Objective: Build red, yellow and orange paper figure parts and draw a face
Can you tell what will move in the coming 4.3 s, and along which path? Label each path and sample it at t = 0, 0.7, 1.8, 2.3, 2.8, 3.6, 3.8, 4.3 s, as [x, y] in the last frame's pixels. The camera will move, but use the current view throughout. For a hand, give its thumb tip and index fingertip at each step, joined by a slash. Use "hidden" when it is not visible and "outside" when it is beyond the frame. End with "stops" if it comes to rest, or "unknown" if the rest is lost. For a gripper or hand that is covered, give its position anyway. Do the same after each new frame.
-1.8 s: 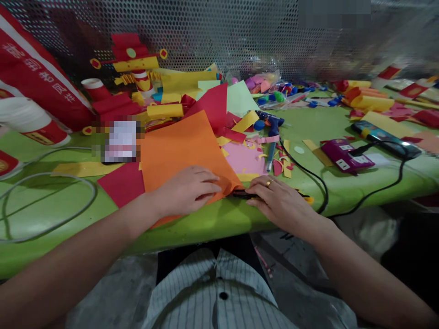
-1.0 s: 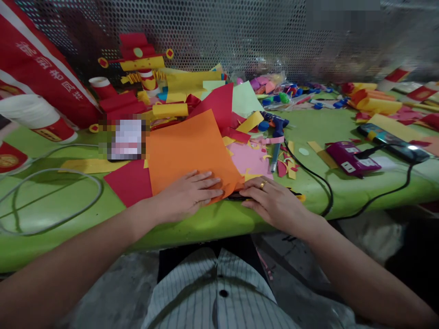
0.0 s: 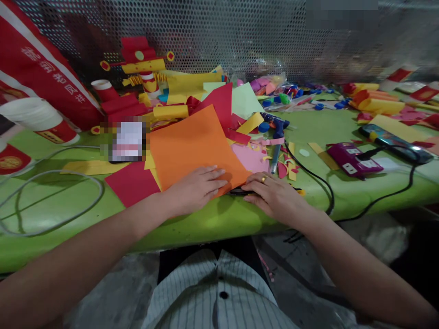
yellow and black utility knife: [261, 192] [254, 192] [247, 196] [245, 196] [240, 198] [235, 202] [235, 203] [240, 205]
left hand: [220, 191]/[226, 185] [209, 197]/[219, 190] [211, 197]/[219, 191] [188, 207]/[204, 199] [190, 206]/[204, 198] stops
right hand: [244, 195]/[241, 192] [241, 195]/[238, 194] [230, 202]/[229, 199] [226, 201]/[226, 199] [221, 204]/[222, 202] [217, 209]/[217, 206] [216, 210]/[216, 209] [219, 210]/[219, 207]

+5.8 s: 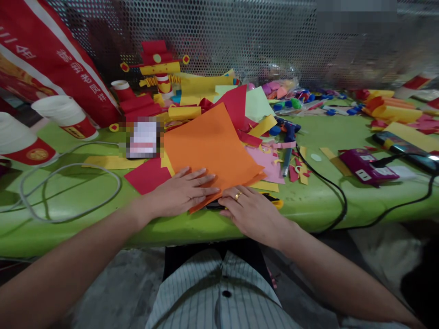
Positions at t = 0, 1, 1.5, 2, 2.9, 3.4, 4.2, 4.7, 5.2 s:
large orange paper sheet: [209, 156] [208, 157] [207, 156] [210, 160] [199, 161] [206, 159] [216, 160] [219, 158] [217, 154]
yellow and black utility knife: [241, 204] [247, 193] [269, 152] [276, 154] stops
narrow orange paper strip: hidden hidden [227, 181] [247, 126] [155, 112] [168, 117] stops
left hand: [202, 198]/[218, 191] [204, 199]/[218, 191] [210, 196]/[201, 192] [196, 152]/[196, 168] [209, 214]/[215, 180] [204, 216]/[215, 187] [217, 218]/[214, 195] [210, 202]/[207, 195] [205, 191]/[199, 201]
right hand: [221, 210]/[221, 206] [242, 197]/[237, 194] [256, 148]/[256, 148] [252, 130]/[253, 138] [163, 118]/[166, 115] [233, 193]/[220, 178] [240, 199]/[236, 180] [261, 189]/[246, 188] [251, 177]/[249, 180]

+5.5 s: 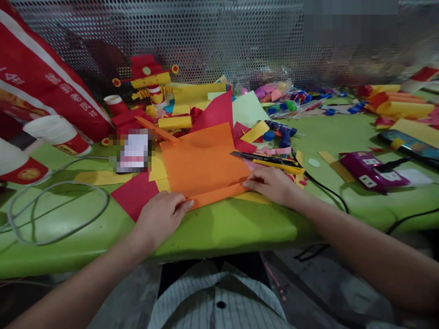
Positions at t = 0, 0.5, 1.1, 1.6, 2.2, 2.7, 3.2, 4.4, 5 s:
left hand: [191, 200]/[181, 215] [189, 202]/[182, 212] [187, 205]/[196, 196] [185, 205]/[196, 203] [239, 224]/[228, 198] [239, 222]/[227, 198] [239, 224]/[223, 199] [215, 214]/[216, 211] [187, 214]/[199, 214]
right hand: [242, 183]/[247, 189] [239, 183]/[247, 186] [237, 182]/[249, 185] [238, 183]/[247, 180] [238, 183]/[245, 178] [238, 181]/[241, 172] [238, 216]/[230, 195] [230, 211]/[224, 203] [260, 195]/[250, 191]

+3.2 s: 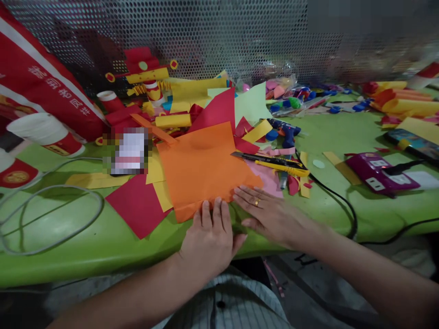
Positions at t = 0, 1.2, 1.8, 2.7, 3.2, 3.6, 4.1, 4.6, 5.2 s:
large orange paper sheet: [204, 170] [205, 169] [203, 167] [197, 156] [192, 152] [190, 151] [188, 152] stops
left hand: [241, 230]/[224, 203] [216, 220]/[217, 216] [187, 221]/[199, 219] [220, 187]/[230, 184] [214, 186]/[224, 185] [219, 196]/[222, 185] [219, 197]/[220, 187] [198, 192]/[196, 192] [192, 180]/[186, 187]
right hand: [240, 221]/[232, 199] [231, 216]/[225, 207] [263, 199]/[252, 194] [268, 162]/[263, 150] [277, 165]/[268, 157] [275, 167]/[267, 159] [233, 185]/[228, 180] [234, 173]/[232, 176] [226, 168]/[229, 171]

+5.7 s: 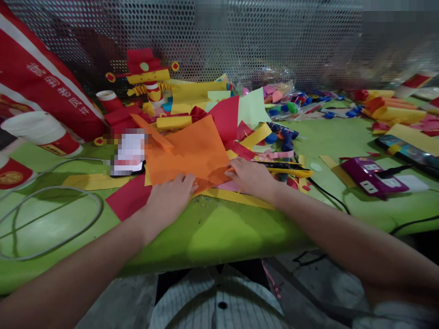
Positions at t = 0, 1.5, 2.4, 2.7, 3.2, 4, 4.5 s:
large orange paper sheet: [188, 157] [193, 167] stops
narrow orange paper strip: [152, 133] [151, 133] [209, 189] [200, 199] [204, 198] [196, 168] [198, 182]
left hand: [194, 186]/[188, 185] [162, 153]/[170, 142] [183, 204]/[192, 220] [172, 206]/[183, 220] [187, 212]/[183, 201] [175, 181]/[170, 179] [190, 203]/[191, 198]
right hand: [227, 173]/[229, 171] [220, 200]/[214, 190] [228, 191]/[229, 185] [229, 196]/[220, 188] [229, 197]/[225, 191] [226, 196]/[223, 186] [229, 200]/[222, 194]

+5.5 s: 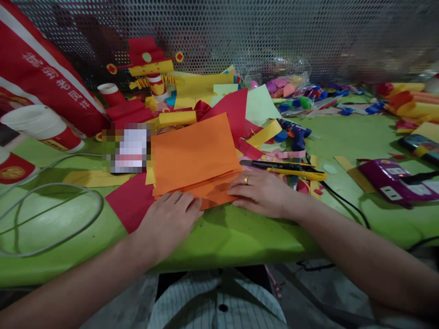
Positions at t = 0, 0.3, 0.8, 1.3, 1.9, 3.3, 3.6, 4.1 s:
left hand: [197, 210]/[198, 205] [199, 211]/[197, 202] [191, 199]/[188, 202] [198, 192]/[187, 192] [197, 192]/[186, 191] [152, 211]/[183, 201] [153, 212]/[177, 205] [192, 215]/[198, 210]
right hand: [232, 201]/[227, 197] [231, 200]/[227, 197] [230, 187]/[233, 192] [228, 183]/[232, 187] [224, 185]/[229, 186] [232, 208]/[223, 195] [227, 207]/[225, 197] [212, 215]/[205, 201]

